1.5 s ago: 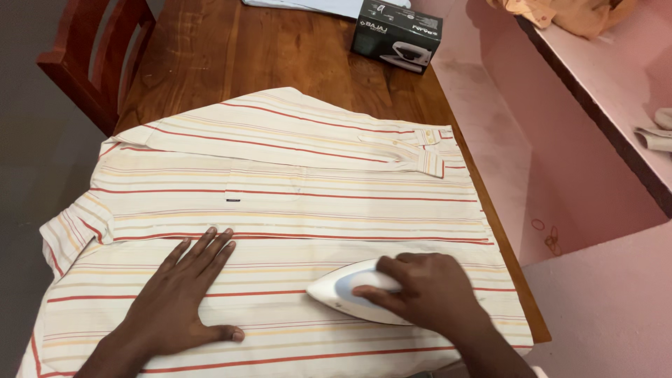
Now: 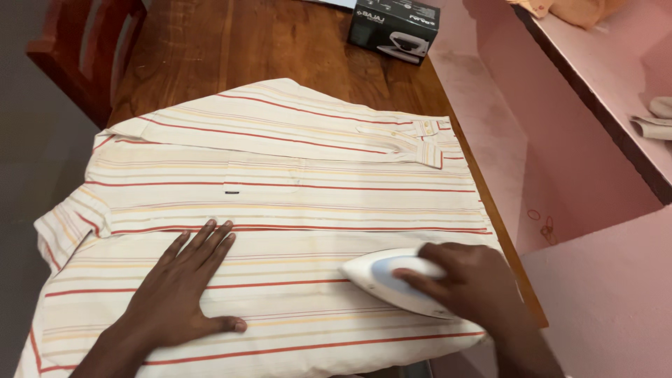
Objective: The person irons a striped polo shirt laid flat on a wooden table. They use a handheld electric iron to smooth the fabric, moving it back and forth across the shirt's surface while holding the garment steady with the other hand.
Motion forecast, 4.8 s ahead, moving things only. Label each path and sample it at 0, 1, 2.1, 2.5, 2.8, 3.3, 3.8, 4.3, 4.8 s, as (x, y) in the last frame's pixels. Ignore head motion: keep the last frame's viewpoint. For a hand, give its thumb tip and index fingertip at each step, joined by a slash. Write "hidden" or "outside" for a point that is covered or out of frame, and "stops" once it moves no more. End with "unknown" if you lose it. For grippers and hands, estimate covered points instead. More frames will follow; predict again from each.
white and blue electric iron: (412, 281) (344, 291) (449, 281) (380, 273) (338, 290) (373, 276) (424, 274) (467, 285) (403, 255)
right hand: (400, 274)/(420, 258) (321, 293)/(354, 277) (450, 266)/(434, 256) (366, 273)/(387, 259) (318, 302)/(353, 281) (356, 277)/(387, 267) (412, 262)/(434, 251) (454, 264)/(479, 261) (411, 256)/(425, 243)

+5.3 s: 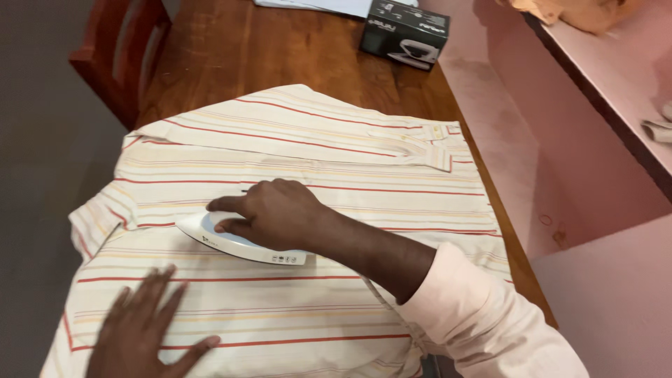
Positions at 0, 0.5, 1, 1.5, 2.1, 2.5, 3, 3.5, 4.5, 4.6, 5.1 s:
white and blue electric iron: (247, 236) (249, 245) (212, 267) (253, 266) (419, 285) (566, 281) (288, 236) (233, 271) (359, 269) (372, 269) (434, 274)
left hand: (212, 340)/(180, 283) (219, 358)/(196, 313) (108, 277)/(76, 236) (131, 259)/(117, 222) (130, 261)/(112, 224) (129, 261)/(111, 224) (133, 257)/(115, 221) (122, 256)/(115, 223) stops
right hand: (220, 230)/(213, 209) (222, 244)/(216, 224) (185, 264)/(175, 244) (229, 265)/(218, 244) (401, 276)/(385, 251) (549, 258)/(526, 222) (265, 222)/(241, 196) (207, 260)/(188, 242) (345, 254)/(328, 232) (358, 255)/(340, 232) (421, 256)/(405, 230)

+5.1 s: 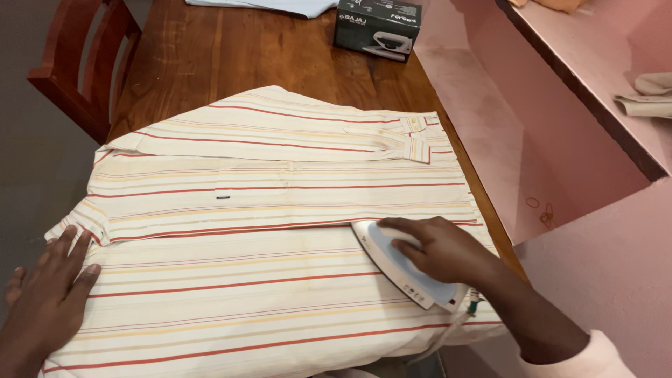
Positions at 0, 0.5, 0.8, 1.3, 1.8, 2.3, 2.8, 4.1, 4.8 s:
white and blue electric iron: (407, 262) (343, 276) (213, 303) (189, 311) (257, 302) (331, 292) (413, 288) (138, 317) (190, 296)
left hand: (94, 270)/(82, 238) (92, 268)/(80, 235) (87, 261)/(81, 230) (89, 261)/(84, 230) (87, 266)/(79, 233) (84, 273)/(76, 239) (90, 272)/(80, 240) (50, 259)/(66, 237) (80, 267)/(68, 233)
right hand: (393, 246)/(378, 221) (328, 268)/(299, 242) (185, 303)/(156, 287) (161, 316)/(138, 302) (243, 303)/(220, 284) (324, 292)/(298, 270) (401, 287)/(382, 253) (105, 313)/(83, 294) (160, 291)/(145, 271)

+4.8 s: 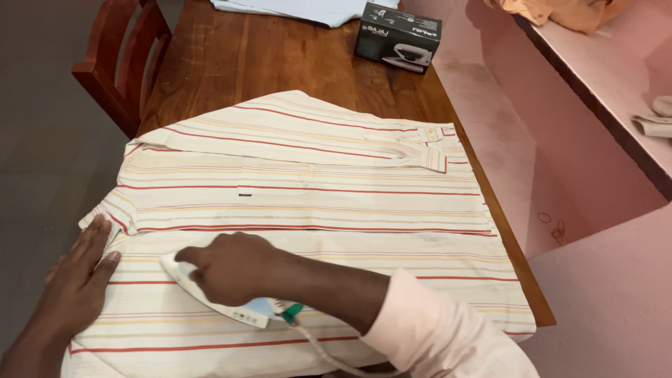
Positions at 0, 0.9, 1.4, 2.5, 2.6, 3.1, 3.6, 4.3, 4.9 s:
white and blue electric iron: (218, 288) (386, 272) (460, 283) (199, 329) (199, 328) (264, 315) (367, 304) (347, 302) (195, 307)
right hand: (193, 281)/(178, 261) (373, 254)/(359, 229) (450, 258)/(444, 237) (168, 336)/(141, 322) (166, 340)/(139, 322) (247, 319)/(224, 299) (362, 300)/(338, 276) (341, 298)/(313, 271) (169, 307)/(151, 289)

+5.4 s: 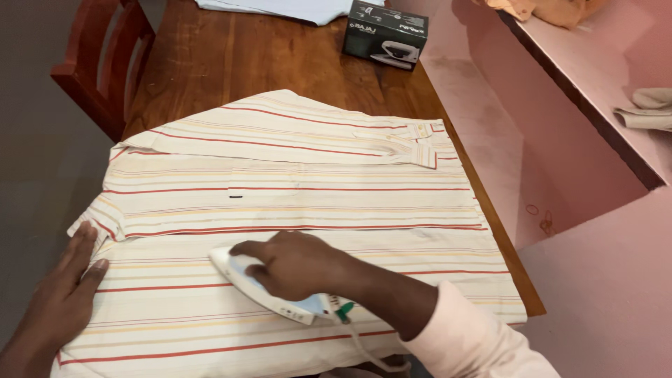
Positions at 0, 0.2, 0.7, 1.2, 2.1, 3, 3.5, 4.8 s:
white and blue electric iron: (269, 281) (309, 277) (385, 277) (452, 280) (463, 287) (172, 322) (203, 284) (448, 294)
left hand: (102, 261)/(90, 227) (99, 264)/(86, 229) (102, 263)/(90, 232) (99, 264)/(89, 235) (98, 264)/(87, 231) (83, 254)/(86, 227) (93, 260)/(83, 226) (97, 265)/(83, 230)
right hand: (249, 274)/(233, 252) (291, 266)/(275, 244) (374, 258)/(361, 237) (438, 257)/(432, 237) (456, 273)/(440, 249) (143, 327)/(117, 310) (178, 274)/(162, 255) (435, 272)/(427, 247)

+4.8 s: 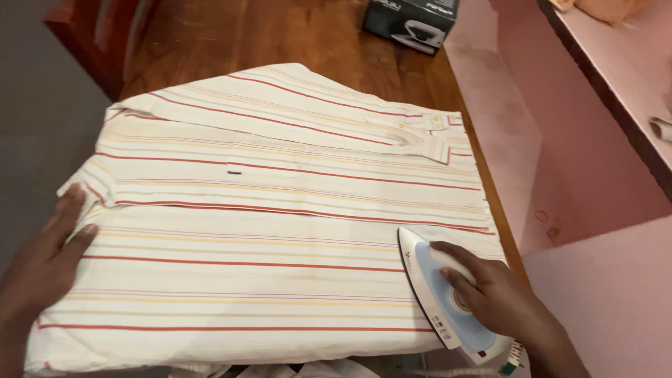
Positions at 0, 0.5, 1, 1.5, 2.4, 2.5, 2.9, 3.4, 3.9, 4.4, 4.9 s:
white and blue electric iron: (449, 294) (506, 316) (376, 309) (172, 307) (214, 255) (226, 255) (270, 249) (321, 253) (385, 266) (451, 283) (506, 302)
right hand: (439, 270)/(432, 243) (503, 289)/(501, 264) (372, 305)/(347, 269) (142, 311)/(114, 291) (191, 246)/(173, 224) (204, 248)/(186, 227) (254, 237)/(237, 215) (308, 238)/(294, 215) (374, 246)/(359, 220) (441, 259)/(438, 237) (497, 273)/(492, 253)

